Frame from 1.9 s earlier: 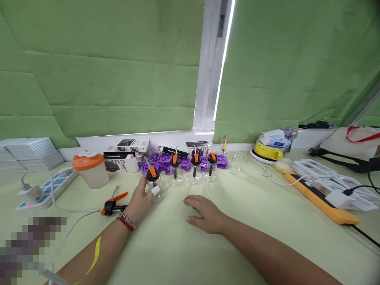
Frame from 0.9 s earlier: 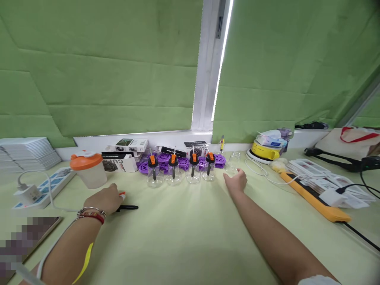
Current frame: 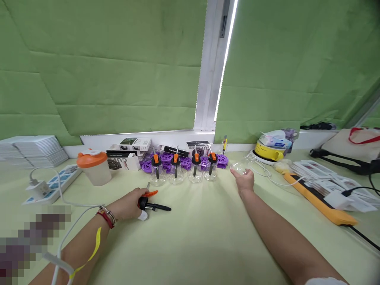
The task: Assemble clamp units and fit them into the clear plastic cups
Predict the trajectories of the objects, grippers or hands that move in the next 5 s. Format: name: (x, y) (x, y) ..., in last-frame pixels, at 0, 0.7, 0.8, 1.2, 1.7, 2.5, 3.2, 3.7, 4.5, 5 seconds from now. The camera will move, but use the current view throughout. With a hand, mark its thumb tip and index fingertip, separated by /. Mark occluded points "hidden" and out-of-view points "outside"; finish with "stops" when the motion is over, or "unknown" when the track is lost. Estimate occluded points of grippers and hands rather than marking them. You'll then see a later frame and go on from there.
black pump head with orange lever: (147, 203) (160, 204) (159, 202) (159, 204) (165, 206) (168, 199) stops
clear plastic bottle: (241, 166) (207, 191) (206, 193) (199, 198) (185, 207) (187, 200) stops
left hand: (146, 214)/(151, 197) (163, 211)/(160, 197) (164, 209)/(160, 196) (165, 209)/(160, 194) (171, 211)/(166, 192) (167, 190)/(167, 190) (165, 187)/(168, 195) (168, 192)/(168, 197) (164, 190)/(163, 198) (164, 188)/(164, 198)
right hand: (232, 168)/(246, 169) (217, 195)/(211, 176) (216, 197)/(209, 178) (210, 201)/(202, 179) (197, 208)/(190, 184) (196, 207)/(188, 184) (194, 212)/(190, 187) (196, 197)/(191, 186) (197, 201)/(189, 189) (196, 202)/(191, 183)

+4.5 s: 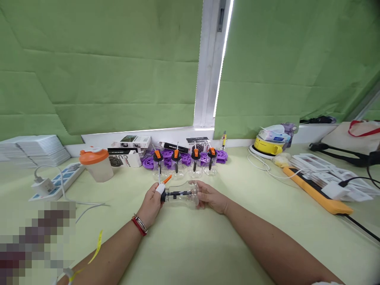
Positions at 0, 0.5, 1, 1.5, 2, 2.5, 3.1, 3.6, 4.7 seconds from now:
right hand: (196, 194)/(189, 183) (196, 195)/(191, 178) (195, 194)/(190, 178) (194, 194)/(191, 175) (194, 192)/(191, 175) (193, 195)/(190, 178) (192, 193)/(190, 177) (193, 195)/(189, 178) (194, 202)/(190, 178)

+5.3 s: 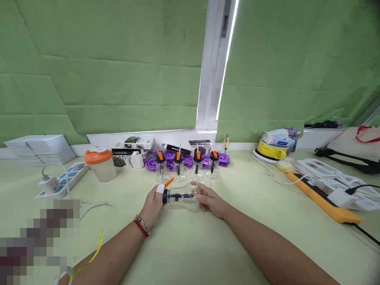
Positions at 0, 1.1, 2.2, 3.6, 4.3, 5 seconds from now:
black pump head with orange lever: (167, 196) (169, 188) hidden (140, 163) stops
clear plastic bottle: (185, 196) (186, 197) hidden (143, 176) stops
black pump head with orange lever: (214, 158) (214, 158) (214, 158) (214, 158) (214, 158) (186, 177)
clear plastic bottle: (212, 170) (212, 170) (212, 170) (212, 170) (213, 169) (197, 199)
left hand: (164, 184)/(167, 192) (171, 194)/(170, 187) unknown
right hand: (197, 195)/(191, 183) (196, 188)/(185, 189) (193, 198)/(201, 185) (211, 180)/(223, 174) (209, 177)/(219, 163) (192, 204)/(200, 185)

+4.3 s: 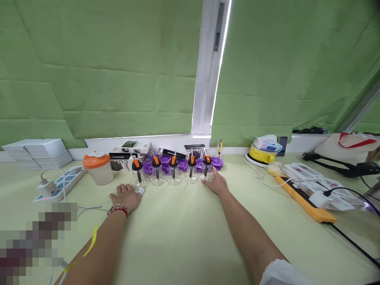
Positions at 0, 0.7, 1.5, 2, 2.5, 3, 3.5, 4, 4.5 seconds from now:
black pump head with orange lever: (207, 162) (180, 181) (154, 201) (155, 201) (154, 200) (154, 200) (149, 196) (147, 189) (154, 195)
clear plastic bottle: (206, 173) (189, 201) (150, 226) (149, 225) (149, 225) (148, 225) (148, 218) (163, 207) (169, 199)
left hand: (140, 191)/(128, 185) (153, 192)/(150, 183) (157, 198)/(160, 193) (158, 197)/(162, 193) (157, 196)/(161, 193) (157, 197)/(161, 193) (149, 189)/(154, 187) (143, 184)/(146, 178) (154, 185)/(154, 193)
right hand: (203, 181)/(212, 168) (185, 207)/(193, 188) (178, 186)/(180, 196) (178, 188)/(180, 195) (177, 191)/(181, 195) (178, 192)/(180, 196) (180, 204)/(177, 204) (174, 190)/(168, 202) (174, 211)/(172, 184)

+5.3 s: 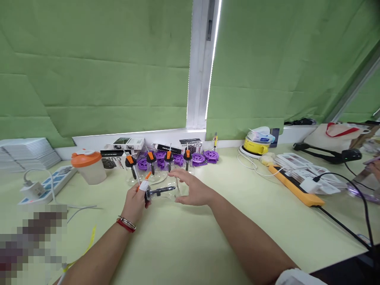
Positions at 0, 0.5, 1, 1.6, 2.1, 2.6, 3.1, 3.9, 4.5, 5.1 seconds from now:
black pump head with orange lever: (149, 192) (148, 192) (150, 193) (149, 193) (149, 194) (154, 192) (160, 195) (160, 199) stops
clear plastic bottle: (166, 190) (166, 191) (170, 192) (216, 162) (222, 169) stops
left hand: (148, 182)/(149, 189) (149, 183)/(150, 189) (148, 182)/(150, 191) (146, 183)/(146, 191) (147, 184)/(146, 193) (149, 190)/(145, 179) (167, 196)/(162, 190) (165, 199)/(161, 200) stops
right hand: (172, 200)/(170, 174) (173, 197)/(172, 171) (176, 192)/(161, 188) (213, 171)/(223, 162) (212, 168)/(232, 154) (170, 194)/(166, 192) (177, 195)/(175, 197) (174, 200)/(172, 194) stops

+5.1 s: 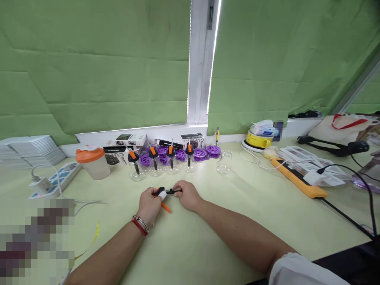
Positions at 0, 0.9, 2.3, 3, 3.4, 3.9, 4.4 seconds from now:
black pump head with orange lever: (163, 193) (162, 193) (163, 193) (163, 193) (161, 192) (153, 189) (156, 187)
left hand: (167, 191)/(164, 193) (167, 192)/(163, 192) (168, 192)/(165, 192) (166, 193)/(164, 192) (165, 191)/(161, 192) (156, 187)/(151, 184) (158, 190)/(155, 182)
right hand: (176, 194)/(173, 190) (176, 194)/(173, 190) (176, 195)/(173, 189) (175, 195)/(174, 188) (176, 195)/(174, 188) (191, 188)/(191, 185) (194, 189)/(193, 187)

